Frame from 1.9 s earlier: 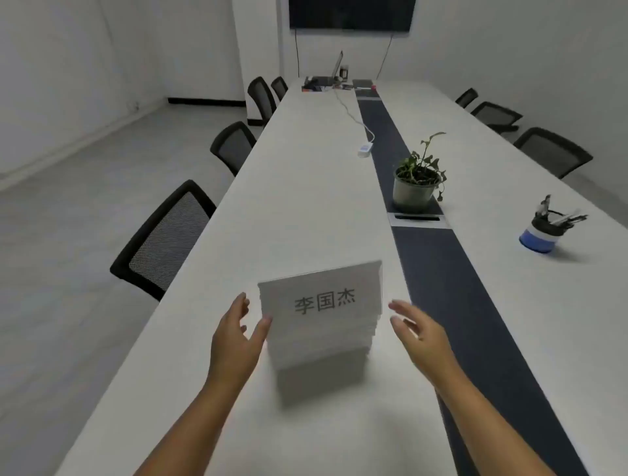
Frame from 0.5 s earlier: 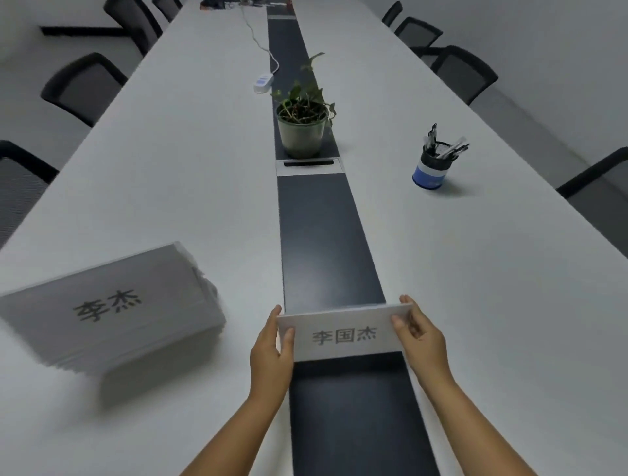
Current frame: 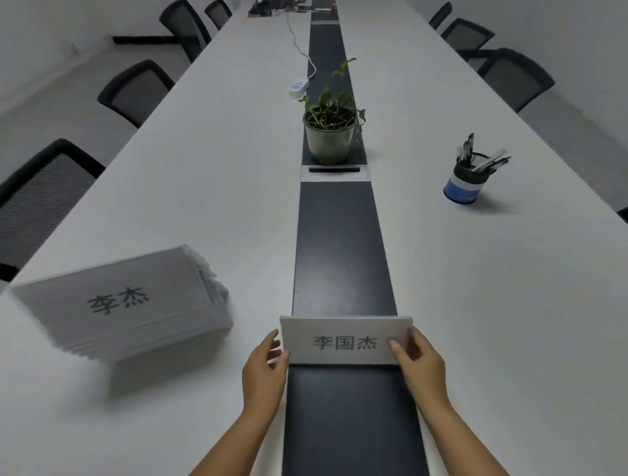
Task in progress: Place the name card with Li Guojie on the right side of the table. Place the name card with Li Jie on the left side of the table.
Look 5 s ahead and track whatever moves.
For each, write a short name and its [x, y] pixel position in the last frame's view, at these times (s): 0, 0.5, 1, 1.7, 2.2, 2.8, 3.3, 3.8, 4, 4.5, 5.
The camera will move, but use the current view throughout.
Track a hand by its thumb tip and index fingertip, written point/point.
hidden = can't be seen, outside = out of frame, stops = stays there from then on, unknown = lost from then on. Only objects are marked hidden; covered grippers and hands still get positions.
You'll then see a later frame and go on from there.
name card 李国杰 (Li Guojie): [345, 342] [346, 334] [346, 334] [352, 333] [358, 328] stops
name card 李杰 (Li Jie): [117, 299] [117, 299] [117, 299] [117, 299] [117, 299] [100, 316] outside outside outside hidden outside
stack of white name cards: [129, 312] [129, 312] [129, 312] [129, 312] [129, 312] [111, 328] outside outside outside outside outside
left hand: [289, 347]/[281, 327] [290, 348]/[295, 338] [292, 351]/[295, 343] [296, 353]/[287, 330] [84, 354]/[35, 337] [40, 348]/[65, 299] outside outside outside outside outside
right hand: [390, 339]/[396, 320] [391, 341]/[394, 334] [392, 352]/[397, 347] [389, 353]/[408, 341] [189, 322]/[220, 270] [138, 321]/[173, 271] outside unknown

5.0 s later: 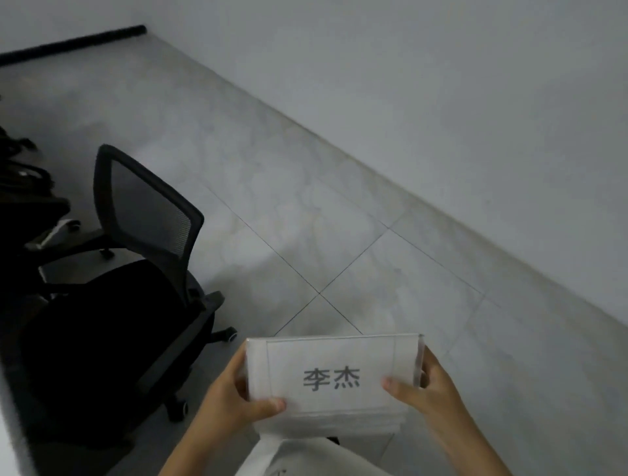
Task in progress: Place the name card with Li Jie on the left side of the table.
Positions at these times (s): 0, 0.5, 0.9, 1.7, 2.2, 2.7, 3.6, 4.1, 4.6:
name card 李杰 (Li Jie): [334, 376] [314, 162] [245, 106] [51, 74] outside outside outside outside outside
stack of white name cards: [334, 387] [319, 192] [254, 141] [86, 115] outside outside outside stops
left hand: [283, 418]/[272, 350] [288, 180]/[267, 163] [235, 128]/[212, 119] [59, 100]/[15, 97] outside outside outside outside outside
right hand: [381, 396]/[389, 344] [340, 173]/[349, 159] [264, 96]/[263, 103] [71, 66]/[58, 75] outside outside outside outside outside

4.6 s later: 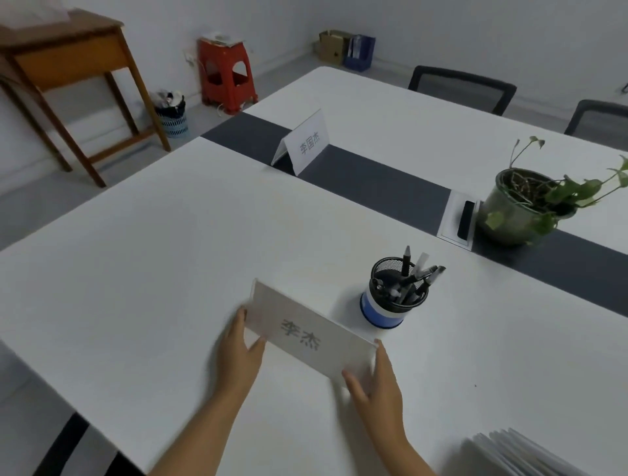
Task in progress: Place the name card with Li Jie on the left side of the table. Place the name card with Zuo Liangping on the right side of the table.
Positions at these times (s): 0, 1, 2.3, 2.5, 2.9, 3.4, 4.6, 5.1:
name card 李杰 (Li Jie): [306, 334] [296, 306] stops
left hand: [267, 334]/[242, 302] [257, 313]/[238, 293] outside/[436, 439] outside/[575, 442] outside outside outside outside
right hand: [338, 368]/[369, 335] [339, 338]/[343, 351] outside outside outside outside outside outside

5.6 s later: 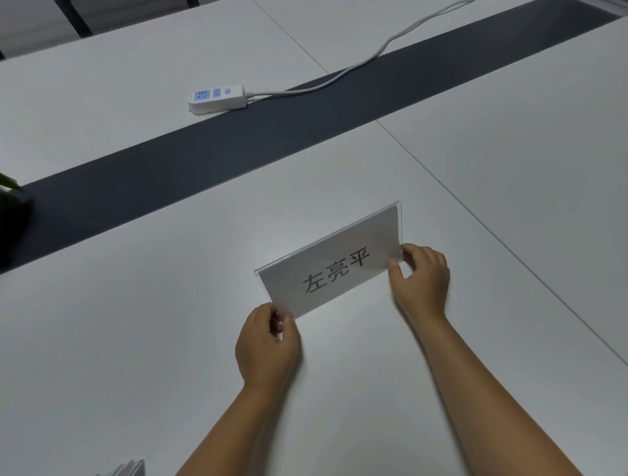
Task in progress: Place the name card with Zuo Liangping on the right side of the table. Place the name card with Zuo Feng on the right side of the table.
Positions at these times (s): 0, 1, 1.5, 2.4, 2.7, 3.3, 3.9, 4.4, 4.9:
stack of white name cards: [125, 469] [125, 469] [180, 424] outside outside [623, 303] [459, 310] [434, 312] [434, 312]
left hand: [286, 316]/[285, 325] outside outside unknown
right hand: [392, 259]/[398, 248] outside outside unknown

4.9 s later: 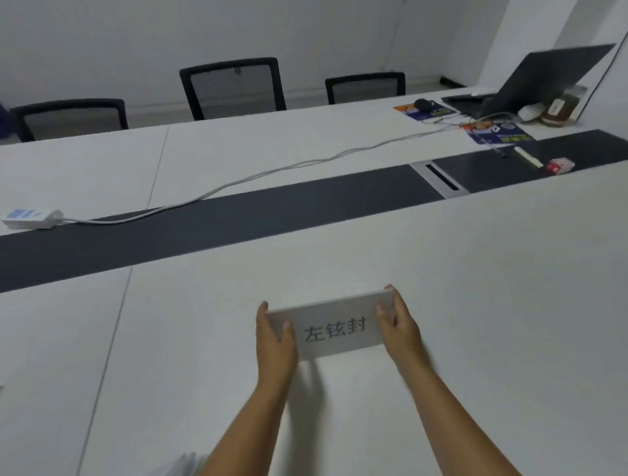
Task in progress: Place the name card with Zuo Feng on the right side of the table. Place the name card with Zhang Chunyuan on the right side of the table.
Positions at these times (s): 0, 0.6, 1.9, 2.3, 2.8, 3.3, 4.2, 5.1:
name card 左铉封 (Zuo Feng): [333, 328] [331, 322] [330, 319] [339, 310] stops
stack of white name cards: [182, 466] [182, 466] [182, 466] [182, 466] [182, 466] outside outside outside
left hand: [288, 321]/[265, 299] [281, 351]/[286, 348] [282, 354]/[280, 347] [296, 392]/[283, 363] outside outside unknown
right hand: [375, 306]/[384, 284] [390, 334]/[391, 325] [386, 329]/[389, 319] [388, 377]/[396, 358] outside/[209, 431] outside unknown

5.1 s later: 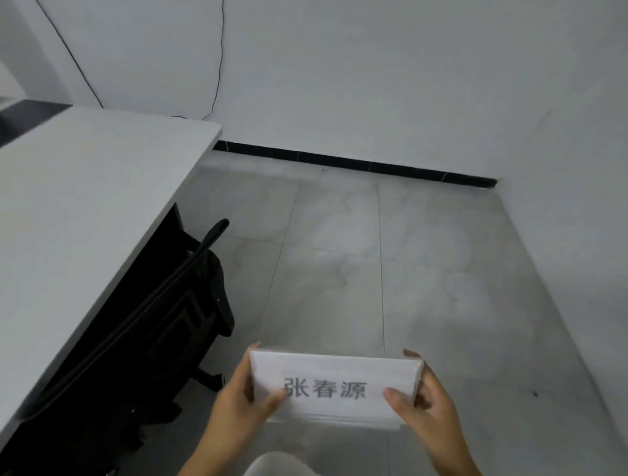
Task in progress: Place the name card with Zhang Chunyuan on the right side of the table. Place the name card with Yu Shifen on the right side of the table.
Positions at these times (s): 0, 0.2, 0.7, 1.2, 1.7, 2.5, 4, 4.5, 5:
name card 张春源 (Zhang Chunyuan): [330, 388] [333, 307] [303, 178] [213, 119] [134, 121] [69, 77] outside stops
stack of white name cards: [331, 395] [332, 346] [304, 245] [236, 197] [170, 214] [183, 211] stops
left hand: [284, 386]/[265, 338] [301, 310]/[283, 276] [286, 188]/[261, 178] [199, 135]/[168, 129] [128, 136]/[92, 129] [55, 97]/[27, 88] outside outside outside
right hand: [380, 390]/[398, 353] [376, 317]/[387, 288] [326, 171]/[327, 157] [227, 107]/[225, 99] [151, 118]/[138, 109] [86, 69]/[72, 70] [19, 207]/[24, 207] [20, 209]/[23, 209] [14, 205]/[16, 208]

